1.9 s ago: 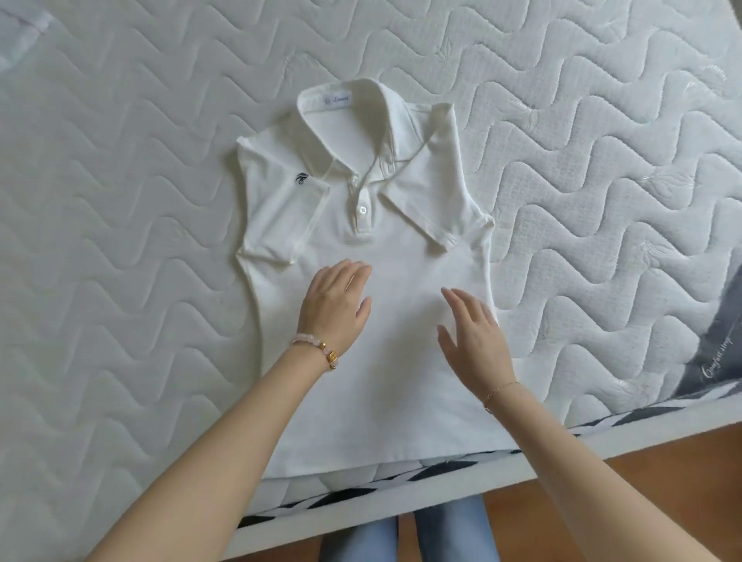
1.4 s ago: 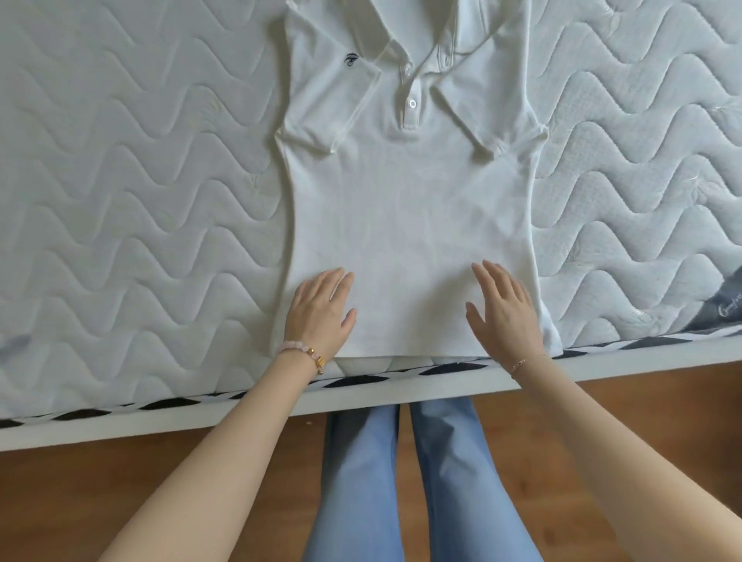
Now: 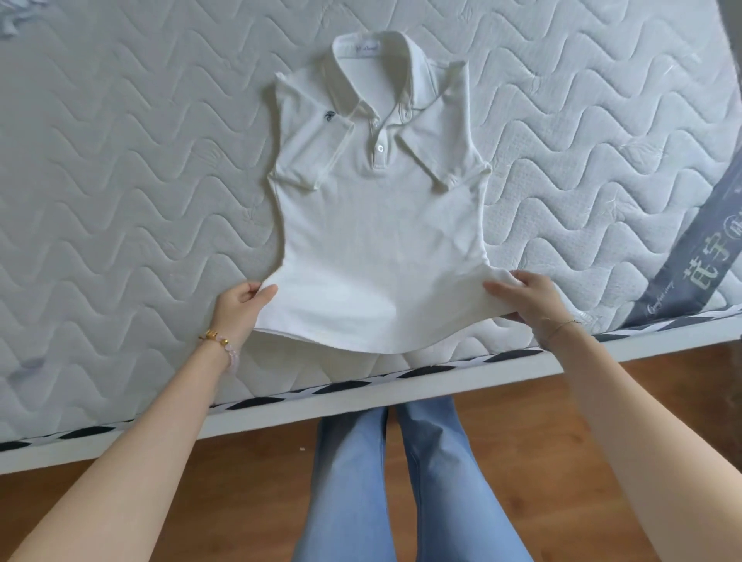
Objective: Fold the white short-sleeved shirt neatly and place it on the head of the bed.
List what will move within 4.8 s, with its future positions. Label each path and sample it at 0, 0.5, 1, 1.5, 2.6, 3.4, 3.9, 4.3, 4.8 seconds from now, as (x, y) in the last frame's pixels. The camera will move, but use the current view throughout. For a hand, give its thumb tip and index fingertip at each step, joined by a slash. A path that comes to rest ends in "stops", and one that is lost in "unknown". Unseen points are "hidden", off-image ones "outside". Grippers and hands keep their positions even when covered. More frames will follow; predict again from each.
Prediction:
white short-sleeved polo shirt: (383, 209) (375, 150) (379, 122) (376, 121) (389, 238) (395, 240) (396, 235) (387, 229) (385, 229)
left hand: (276, 286)/(274, 293) (251, 156)/(251, 153) (255, 51)/(260, 49) (282, 140)/(268, 138) (310, 301)/(305, 293) (326, 166)/(324, 156) (325, 160)/(322, 164) (283, 204)/(272, 188) (303, 216)/(292, 216)
right hand: (485, 284)/(488, 283) (481, 152)/(481, 158) (474, 34)/(472, 34) (469, 115)/(480, 109) (482, 270)/(494, 275) (438, 159)/(428, 153) (447, 146)/(446, 149) (438, 201)/(446, 182) (346, 305)/(346, 317)

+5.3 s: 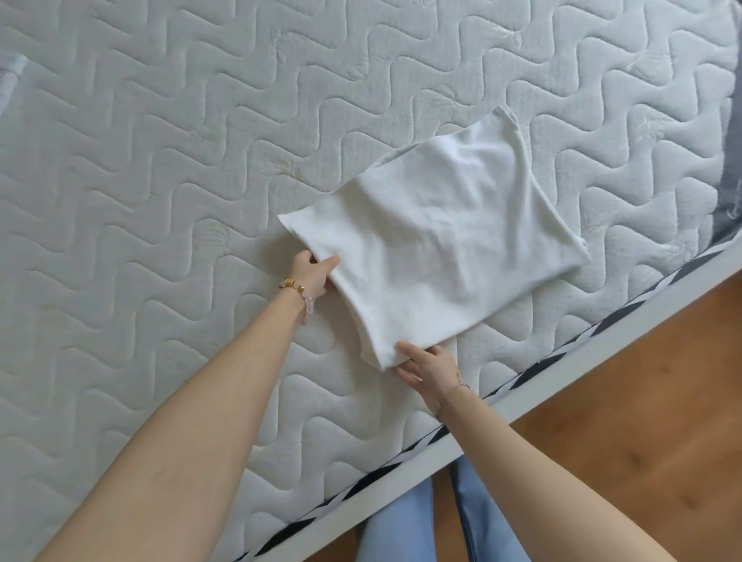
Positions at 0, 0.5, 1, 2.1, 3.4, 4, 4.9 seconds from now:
white short-sleeved polo shirt: (438, 240) (476, 223) (511, 205) (494, 211) hidden hidden hidden
left hand: (337, 258)/(333, 259) (397, 201)/(394, 195) (527, 150)/(520, 146) (472, 220)/(457, 225) unknown
right hand: (396, 347)/(400, 345) (463, 304)/(458, 294) (561, 260)/(546, 257) (530, 221)/(543, 224) unknown

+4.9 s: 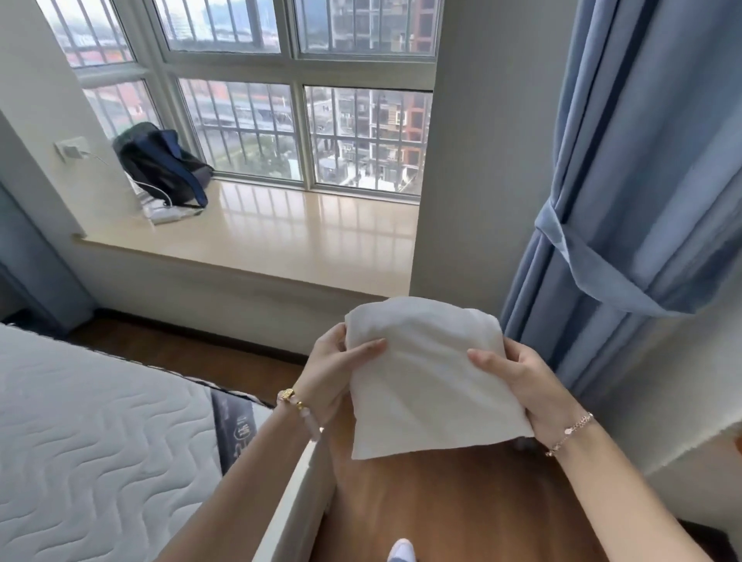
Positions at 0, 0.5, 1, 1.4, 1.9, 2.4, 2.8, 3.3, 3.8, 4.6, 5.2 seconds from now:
white short-sleeved polo shirt: (431, 378) (354, 252) (283, 205) (210, 207) (88, 196) outside outside outside outside outside outside
left hand: (386, 347)/(381, 334) (317, 225)/(309, 225) (255, 186)/(241, 188) (181, 191)/(166, 191) (49, 185)/(37, 186) outside outside outside outside outside outside
right hand: (467, 355)/(461, 339) (372, 220)/(365, 223) (294, 179)/(291, 185) (215, 180)/(213, 186) (88, 171)/(89, 173) outside outside outside outside outside outside

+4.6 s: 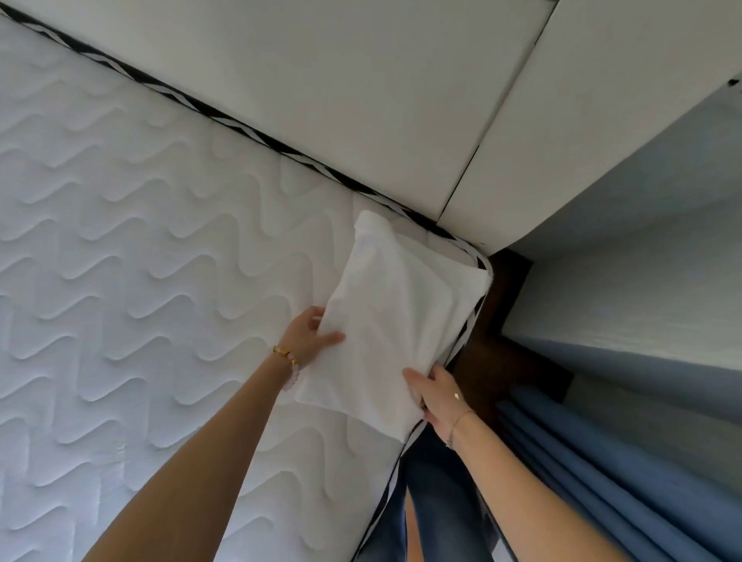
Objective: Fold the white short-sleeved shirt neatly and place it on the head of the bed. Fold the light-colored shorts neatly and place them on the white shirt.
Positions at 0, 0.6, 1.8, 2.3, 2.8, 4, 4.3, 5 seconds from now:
left hand: (345, 336)/(336, 318) (390, 239)/(373, 237) (312, 351)/(301, 330) (145, 536)/(156, 358) unknown
right hand: (402, 371)/(402, 365) (423, 293)/(441, 280) (422, 381)/(444, 355) outside/(644, 513) unknown

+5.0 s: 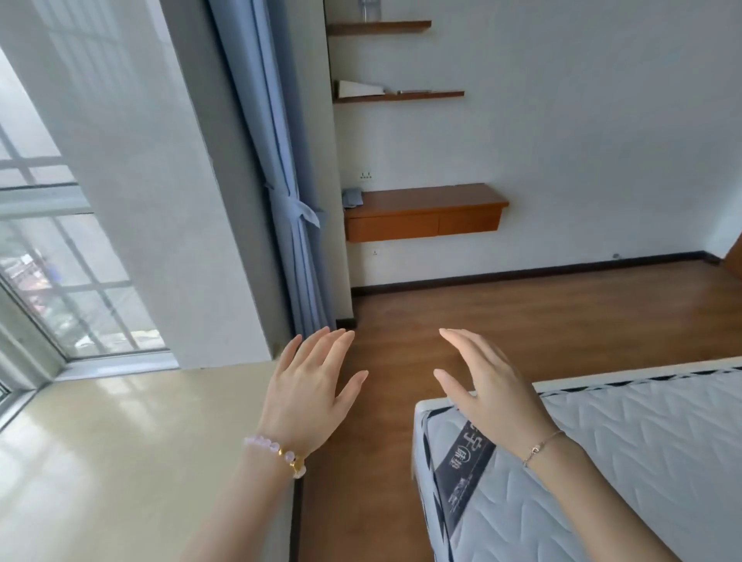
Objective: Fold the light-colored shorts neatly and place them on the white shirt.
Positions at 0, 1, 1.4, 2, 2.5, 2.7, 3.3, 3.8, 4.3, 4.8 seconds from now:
left hand: (361, 368)/(348, 339) (356, 200)/(355, 198) (400, 181)/(400, 181) (483, 164)/(485, 170) (553, 156)/(561, 158) (583, 161)/(592, 162) (708, 159)/(717, 162) outside outside outside
right hand: (439, 370)/(437, 329) (388, 204)/(396, 189) (435, 184)/(445, 174) (505, 169)/(521, 168) (571, 159)/(591, 161) (600, 165)/(621, 168) (728, 162)/outside outside outside outside

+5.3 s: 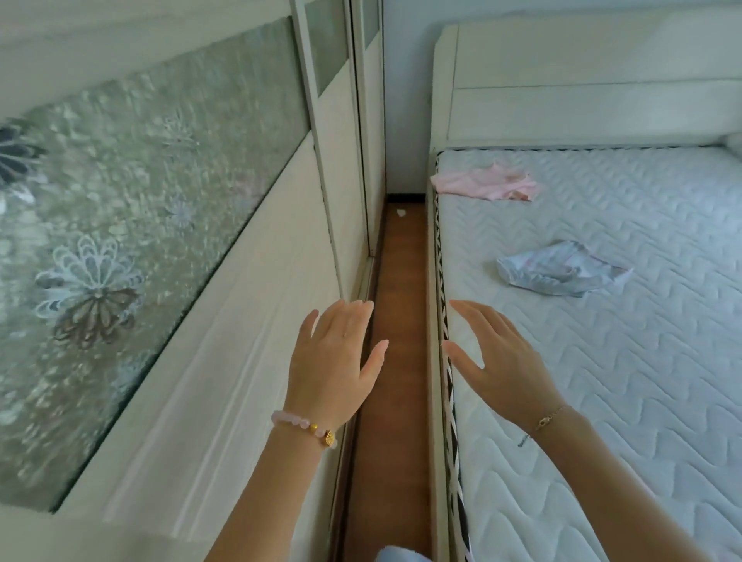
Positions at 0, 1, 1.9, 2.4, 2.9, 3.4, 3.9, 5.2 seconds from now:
light blue shorts with pink bows: (562, 270) (562, 270) (562, 270) (562, 270) (558, 268) (545, 276) (536, 280) (552, 238)
left hand: (381, 338)/(366, 311) (460, 171)/(456, 164) (529, 192)/(537, 193) (512, 253)/(512, 249) (507, 268)/(503, 269) (487, 273)/(488, 271) (476, 280)/(474, 285) (524, 223)/(523, 224)
right hand: (447, 341)/(448, 295) (498, 174)/(509, 167) (552, 201)/(572, 211) (547, 276)/(556, 285) (548, 289)/(552, 295) (527, 304)/(528, 308) (521, 312)/(530, 323) (520, 269)/(517, 275)

